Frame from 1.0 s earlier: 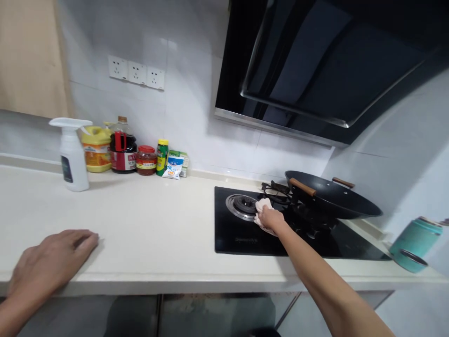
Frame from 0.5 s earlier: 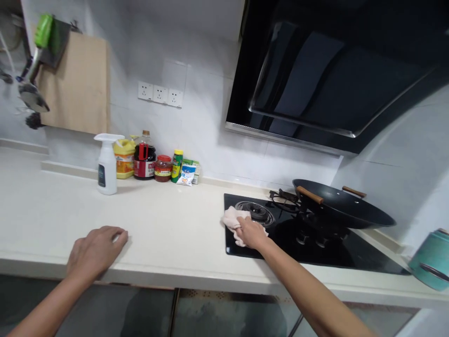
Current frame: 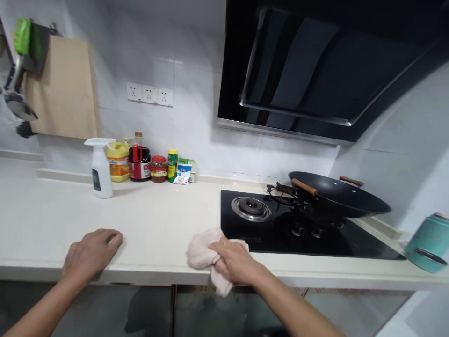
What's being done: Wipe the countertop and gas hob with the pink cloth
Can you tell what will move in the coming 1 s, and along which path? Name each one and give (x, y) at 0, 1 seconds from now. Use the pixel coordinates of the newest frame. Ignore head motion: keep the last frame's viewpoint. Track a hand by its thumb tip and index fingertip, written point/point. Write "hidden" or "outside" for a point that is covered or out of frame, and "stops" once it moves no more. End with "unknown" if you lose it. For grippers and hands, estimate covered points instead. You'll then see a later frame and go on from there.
pink cloth: (213, 255) (224, 211)
right hand: (218, 265)/(207, 248) (225, 215)/(225, 205)

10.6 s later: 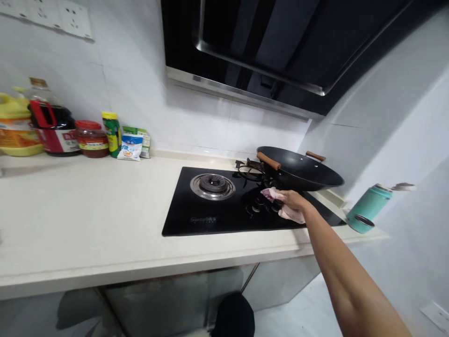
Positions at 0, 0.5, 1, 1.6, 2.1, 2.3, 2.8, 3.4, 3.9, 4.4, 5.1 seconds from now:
pink cloth: (284, 203) (258, 188) (239, 196) (140, 244) (168, 244) (206, 248) (162, 253) outside (165, 259) (162, 278) outside
right hand: (278, 197)/(274, 193) (250, 189)/(246, 186) (231, 206)/(225, 200) (110, 274)/(95, 260) (226, 243)/(219, 232) (249, 244)/(247, 235) (252, 256)/(248, 246) (251, 254)/(248, 244) (251, 254)/(248, 245) (182, 290)/(188, 274) (148, 290)/(143, 279)

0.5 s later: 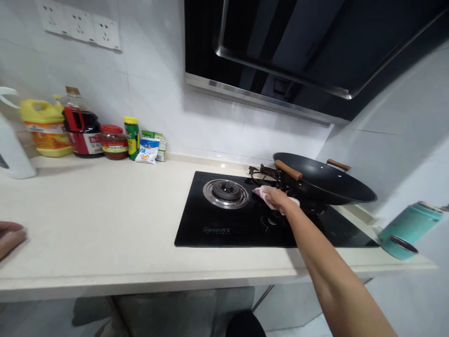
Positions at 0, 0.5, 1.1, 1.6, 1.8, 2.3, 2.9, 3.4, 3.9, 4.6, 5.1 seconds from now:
pink cloth: (274, 197) (254, 204) (153, 253) (181, 255) (220, 263) (174, 264) (3, 273) (178, 271) (173, 292) outside (135, 305)
right hand: (264, 197)/(261, 193) (245, 214)/(239, 208) (122, 284)/(110, 268) (241, 258)/(233, 245) (267, 261)/(263, 249) (269, 275)/(264, 261) (268, 272)/(264, 260) (268, 272)/(264, 261) (194, 308)/(200, 291) (159, 308)/(155, 294) (156, 256)/(160, 254)

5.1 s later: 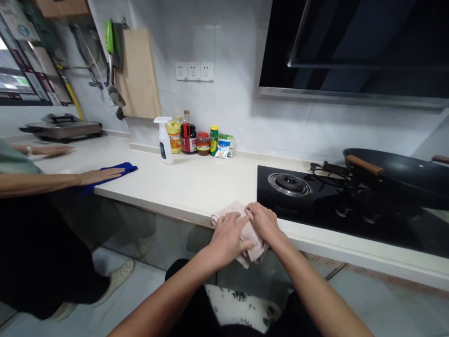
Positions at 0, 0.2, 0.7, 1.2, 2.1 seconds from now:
pink cloth: (241, 234) (242, 236) (191, 216) (238, 226) (216, 224)
left hand: (249, 240)/(247, 216) (258, 247)/(251, 214) (184, 224)/(190, 200) (232, 240)/(237, 218) (212, 234)/(219, 214)
right hand: (248, 212)/(248, 213) (251, 208)/(250, 210) (339, 237)/(338, 237) (356, 245)/(352, 243) (357, 250)/(352, 244)

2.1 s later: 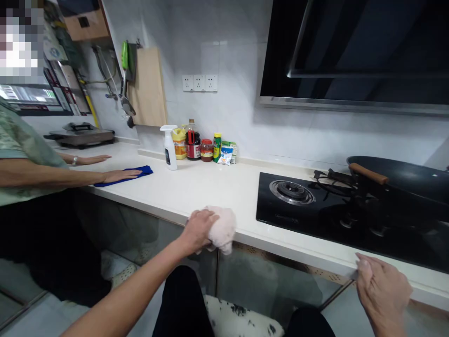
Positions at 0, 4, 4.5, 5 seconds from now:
pink cloth: (216, 228) (259, 182) (294, 174) (322, 188)
left hand: (212, 238)/(219, 218) (267, 177)/(265, 175) (301, 177)/(294, 173) (335, 196)/(324, 191)

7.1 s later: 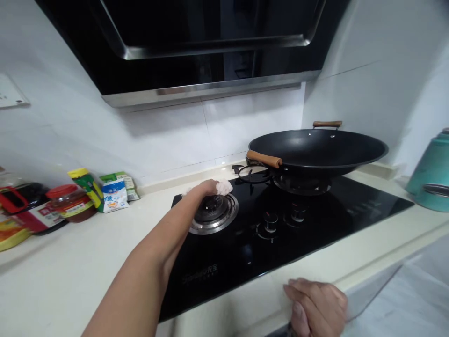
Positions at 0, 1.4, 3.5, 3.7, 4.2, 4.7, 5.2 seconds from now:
pink cloth: (216, 189) (168, 258) hidden (271, 198) (290, 195) (327, 215) (307, 261)
left hand: (222, 192)/(220, 187) (168, 264)/(167, 238) (192, 282)/(199, 271) stops

